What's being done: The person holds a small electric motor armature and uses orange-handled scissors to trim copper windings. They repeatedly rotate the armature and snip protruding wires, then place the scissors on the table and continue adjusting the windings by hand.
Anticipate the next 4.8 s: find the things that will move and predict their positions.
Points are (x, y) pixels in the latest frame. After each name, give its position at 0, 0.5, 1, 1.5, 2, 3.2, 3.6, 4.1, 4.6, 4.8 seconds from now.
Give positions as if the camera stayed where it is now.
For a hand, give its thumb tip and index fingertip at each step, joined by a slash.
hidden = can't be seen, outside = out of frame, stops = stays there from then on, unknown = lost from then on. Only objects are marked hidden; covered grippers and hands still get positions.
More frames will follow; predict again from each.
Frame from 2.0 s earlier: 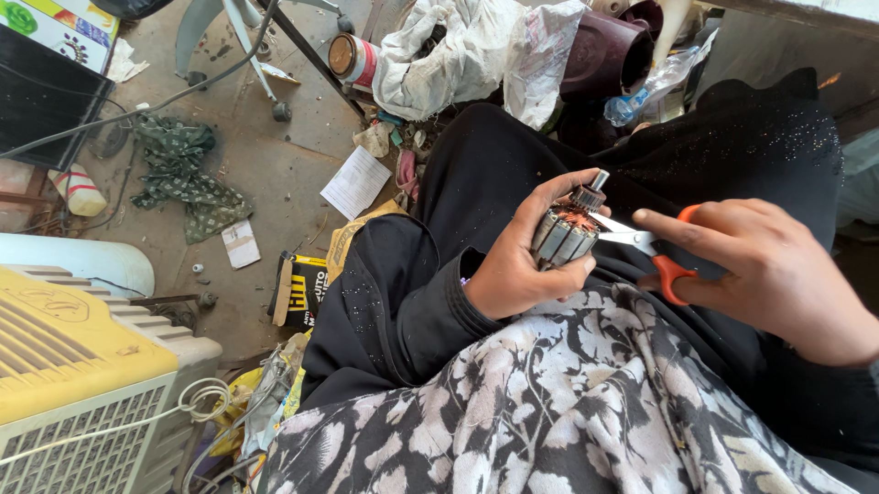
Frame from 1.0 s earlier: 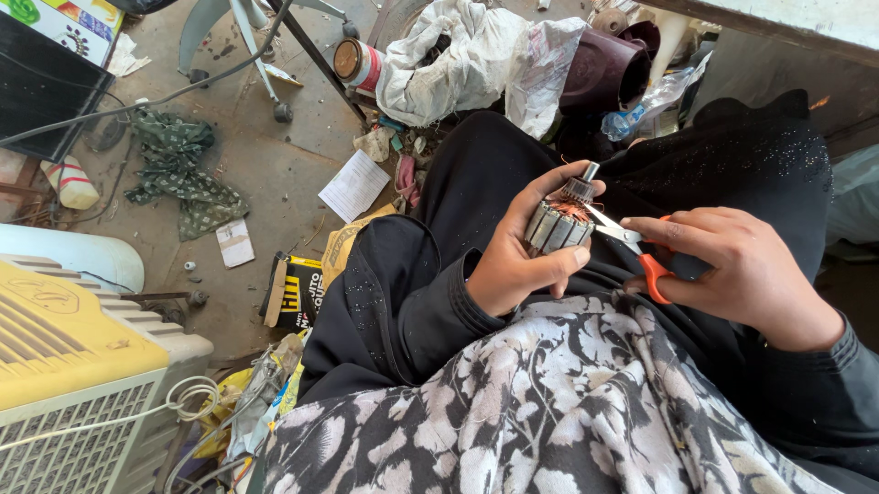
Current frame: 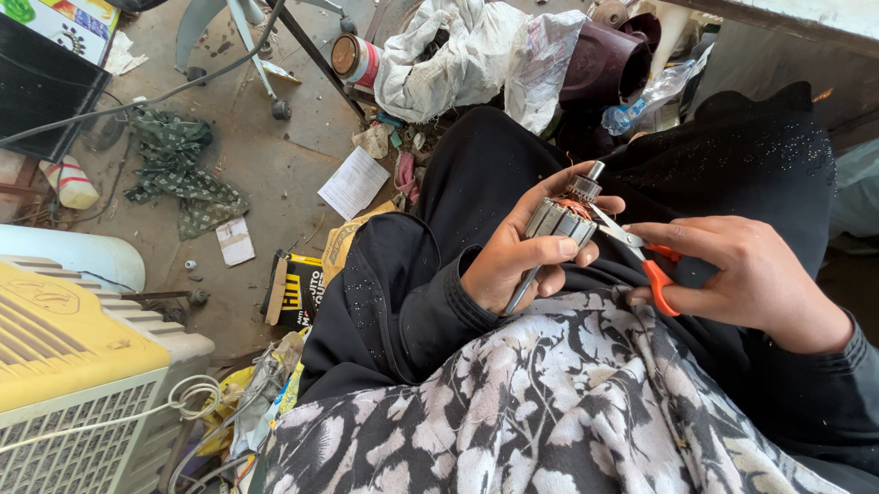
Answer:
orange-handled scissors: (637, 247) (630, 242) (631, 242) (635, 244) (631, 252) (644, 225) (645, 247) (644, 252) (638, 257) (635, 258)
left hand: (570, 244)/(589, 161) (565, 242)/(589, 161) (547, 214)/(594, 175) (566, 233)/(586, 158) (573, 253)/(594, 162) (572, 241)/(581, 157) (582, 262)/(584, 160) (590, 276)/(582, 160) stops
right hand: (635, 295)/(629, 226) (632, 282)/(624, 223) (640, 277)/(630, 224) (628, 294)/(627, 226) (632, 296)/(627, 235) (658, 251)/(650, 202) (657, 278)/(645, 227) (646, 293)/(638, 234) (636, 313)/(631, 243) (635, 318)/(627, 244)

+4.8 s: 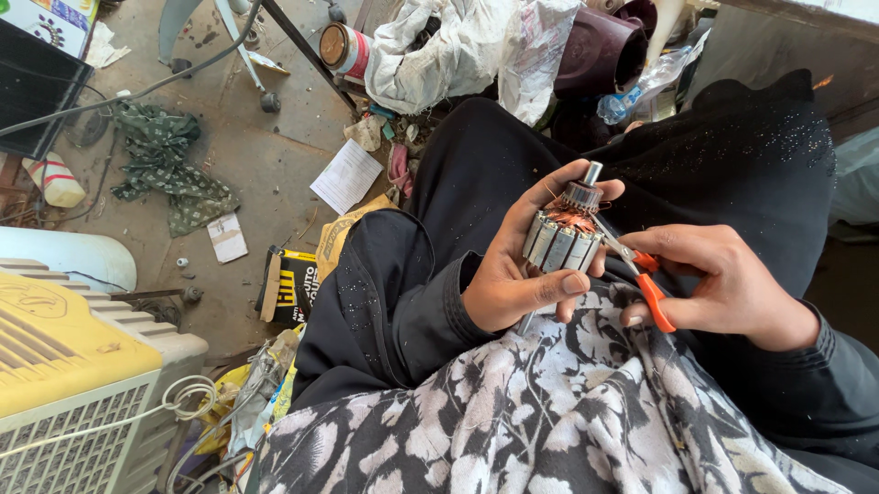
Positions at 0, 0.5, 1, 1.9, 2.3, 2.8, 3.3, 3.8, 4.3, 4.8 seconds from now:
orange-handled scissors: (629, 258) (631, 259) (632, 257) (623, 236) (618, 248) (632, 253) (634, 246) (643, 250) stops
left hand: (578, 277)/(577, 160) (579, 276)/(577, 163) (572, 273)/(590, 169) (539, 244)/(585, 168) (535, 231)/(590, 177) (548, 239)/(587, 160) (574, 257)/(583, 164) (584, 261)/(581, 167) (583, 263)/(580, 170) (588, 267)/(580, 178)
right hand: (629, 319)/(621, 244) (633, 320)/(621, 245) (632, 299)/(627, 232) (621, 258)/(624, 202) (615, 292)/(610, 226) (635, 308)/(622, 239) (638, 286)/(631, 228) (652, 290)/(640, 232) (659, 290)/(644, 233) (671, 280)/(644, 223)

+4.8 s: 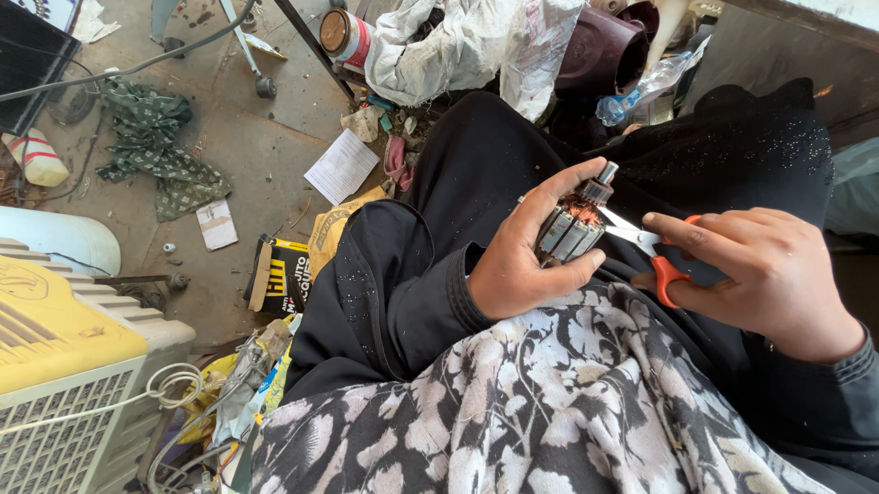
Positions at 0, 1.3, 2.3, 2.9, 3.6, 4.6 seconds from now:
left hand: (594, 263)/(591, 171) (589, 255)/(599, 160) (593, 254)/(592, 168) (590, 261)/(598, 165) (603, 267)/(597, 173) (589, 279)/(609, 187)
right hand: (673, 279)/(649, 220) (657, 272)/(641, 221) (662, 269)/(653, 222) (667, 278)/(649, 233) (666, 284)/(652, 233) (650, 279)/(638, 225)

